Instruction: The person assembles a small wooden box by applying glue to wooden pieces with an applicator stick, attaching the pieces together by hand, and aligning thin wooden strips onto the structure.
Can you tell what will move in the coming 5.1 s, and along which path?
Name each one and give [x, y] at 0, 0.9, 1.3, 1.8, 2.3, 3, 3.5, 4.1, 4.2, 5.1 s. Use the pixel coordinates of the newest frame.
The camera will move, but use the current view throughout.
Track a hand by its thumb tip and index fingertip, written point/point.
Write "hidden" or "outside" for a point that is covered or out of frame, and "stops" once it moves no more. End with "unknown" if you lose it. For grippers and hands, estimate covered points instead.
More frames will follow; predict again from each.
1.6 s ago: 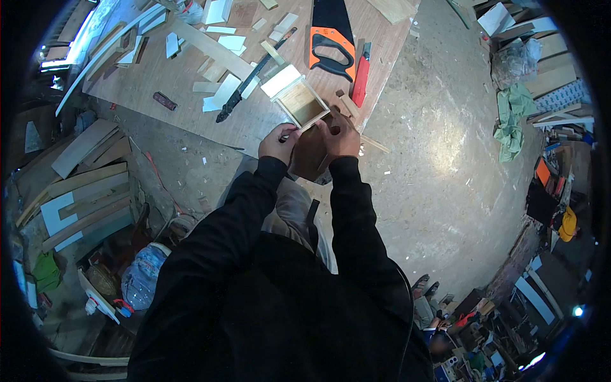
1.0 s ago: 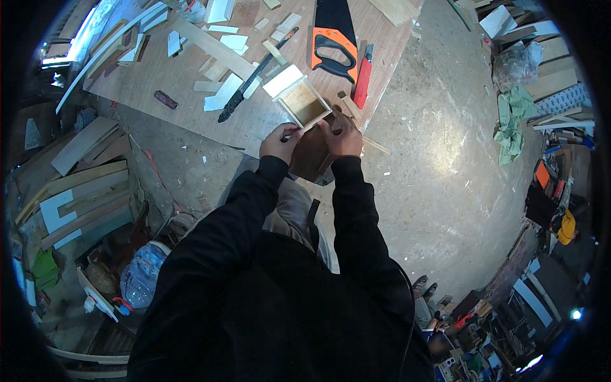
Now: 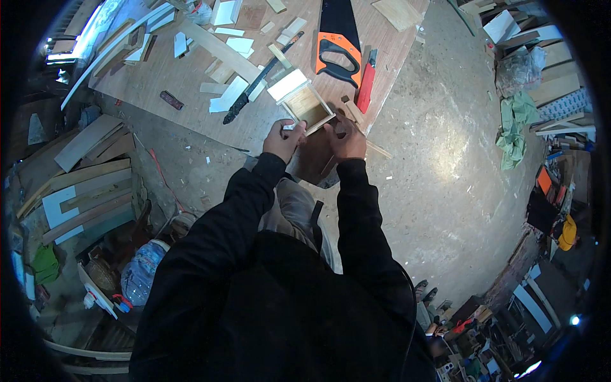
left hand: [300, 125]/[295, 126] [301, 127]/[293, 126] [302, 127]/[294, 125] [302, 127]/[294, 125] [301, 126]/[294, 124] [304, 127]/[295, 124] [303, 127]/[294, 123] [304, 128]/[294, 123] [304, 127]/[294, 123] [250, 172]/[249, 174]
right hand: [326, 127]/[338, 112] [319, 131]/[339, 110] [313, 134]/[339, 112] [314, 134]/[339, 112] [313, 134]/[337, 112] [315, 134]/[340, 117] [313, 134]/[339, 114] [312, 134]/[339, 115] [313, 135]/[339, 114] [332, 189]/[337, 175]

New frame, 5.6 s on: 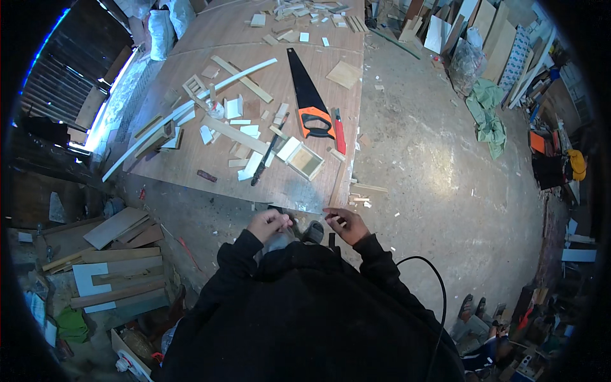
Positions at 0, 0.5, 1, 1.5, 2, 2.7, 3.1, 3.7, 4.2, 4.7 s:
left hand: [284, 219]/[288, 222] [272, 206]/[295, 247] [231, 189]/[268, 198] [205, 171]/[224, 171] [199, 161]/[206, 153] [208, 168]/[212, 164] [198, 153]/[206, 156] [211, 153]/[218, 154] [256, 186]/[260, 183] [248, 202]/[250, 198]
right hand: [330, 222]/[327, 211] [279, 273]/[271, 249] [245, 219]/[238, 202] [203, 197]/[196, 182] [240, 188]/[248, 168] [221, 171]/[237, 152] [215, 191]/[219, 176] [342, 213]/[344, 209] [330, 202]/[344, 193] [336, 194]/[343, 189]

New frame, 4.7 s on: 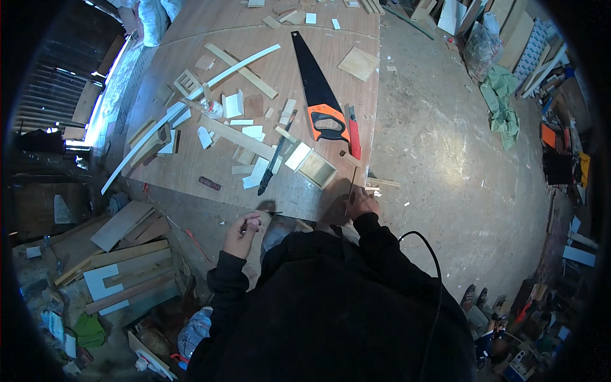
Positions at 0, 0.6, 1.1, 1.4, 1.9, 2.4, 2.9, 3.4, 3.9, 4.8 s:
left hand: [256, 222]/[258, 215] [260, 225]/[263, 220] [265, 229]/[266, 222] [262, 232]/[265, 225] [259, 229]/[262, 223] [277, 206]/[277, 201] [305, 154]/[293, 133] [308, 162]/[300, 141] stops
right hand: [348, 199]/[357, 193] [343, 196]/[348, 194] [349, 195]/[353, 192] [342, 189]/[343, 177] [339, 183]/[342, 170] [343, 176]/[342, 164] [342, 176]/[340, 167] stops

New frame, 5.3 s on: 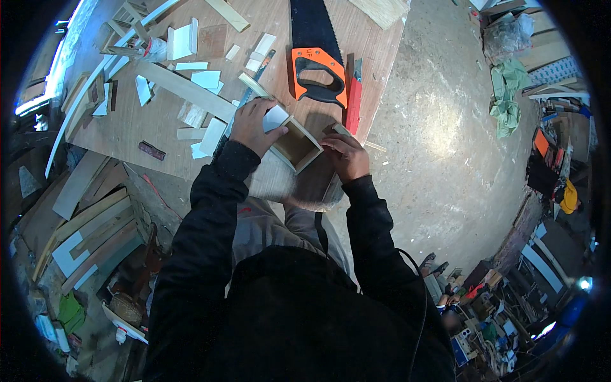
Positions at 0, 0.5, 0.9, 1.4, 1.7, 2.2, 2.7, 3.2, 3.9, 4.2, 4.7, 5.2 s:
long white wooden strip: [110, 56] [110, 56] [110, 56] [110, 56] [110, 56] [110, 56] [110, 56] [110, 56] [110, 56] [110, 56] [174, 11] [152, 25]
left hand: [282, 130]/[273, 101] [260, 127]/[247, 107] [234, 200]/[231, 183] [222, 223]/[220, 223] [186, 230]/[191, 228] [131, 236]/[136, 234] [118, 233]/[122, 231] [103, 233]/[108, 233] [82, 187]/[88, 183] [74, 146]/[72, 141] [108, 80]/[109, 64] [105, 65]/[107, 54]
right hand: [328, 149]/[325, 141] [345, 161]/[346, 148] [343, 199]/[336, 191] [290, 227]/[284, 221] [270, 223]/[264, 217] [198, 214]/[194, 210] [170, 212]/[165, 208] [129, 230]/[129, 228] [119, 168]/[123, 163] [123, 140]/[127, 137] [109, 155]/[116, 152] [106, 165]/[111, 162]

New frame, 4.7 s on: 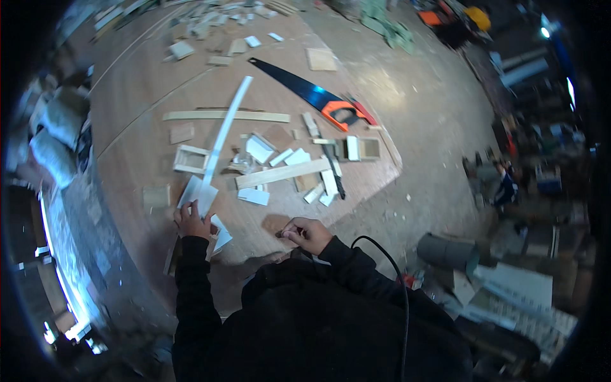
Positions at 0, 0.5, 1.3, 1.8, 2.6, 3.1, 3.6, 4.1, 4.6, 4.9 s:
long white wooden strip: [220, 141] [202, 164] [295, 197] [302, 234] [332, 257] [333, 262] [366, 230] [383, 228] [435, 231] [445, 238]
left hand: [210, 215]/[200, 202] [193, 208]/[185, 200] [226, 268]/[232, 266] [251, 277]/[246, 262] [353, 277]/[350, 261] [381, 265]/[378, 246] [373, 235]/[363, 213] [366, 221]/[369, 211] [365, 190]/[364, 178] [347, 200]/[348, 185]
right hand: [287, 236]/[289, 232] [296, 238]/[296, 235] [311, 225]/[307, 200] [352, 224]/[343, 210] [385, 234]/[378, 236] [421, 220]/[414, 225] [469, 261]/[463, 259] [443, 237]/[433, 231] [455, 238]/[451, 235] [460, 245]/[457, 242]

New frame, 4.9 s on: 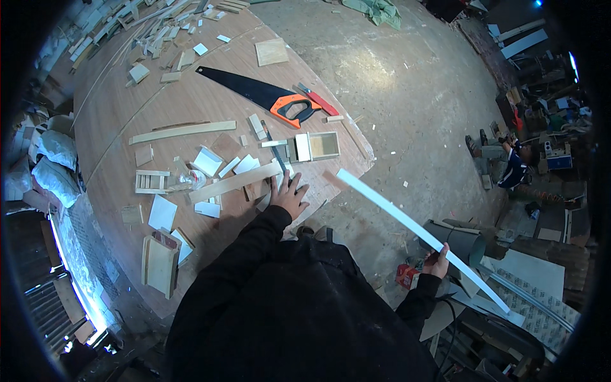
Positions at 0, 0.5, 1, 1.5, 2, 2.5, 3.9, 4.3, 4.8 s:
long white wooden strip: [430, 239] [407, 226] [400, 222] [401, 235] [397, 239] [394, 237] [389, 171] [388, 161] [434, 174]
long black knife: [278, 157] [266, 153] [247, 145] [245, 151] stops
short wooden stick: [274, 143] [274, 143] [274, 143] [278, 140] [270, 140] [261, 134] [252, 127] stops
wide flat wooden slat: [236, 182] [224, 185] [216, 184] [208, 188] stops
left hand: [306, 203]/[306, 187] [287, 198]/[282, 178] [268, 191]/[260, 172] [270, 147]/[272, 137] [261, 144]/[260, 137] [250, 138]/[248, 132] [282, 190]/[280, 183] [284, 187]/[280, 182] [339, 175]/[337, 173]
right hand: [448, 247]/[444, 243] [425, 229]/[421, 227] [412, 221]/[410, 219] [412, 234]/[409, 232] [407, 237]/[405, 236] [406, 236]/[404, 235] [389, 168]/[385, 170] [387, 159]/[383, 160] [439, 176]/[436, 176]

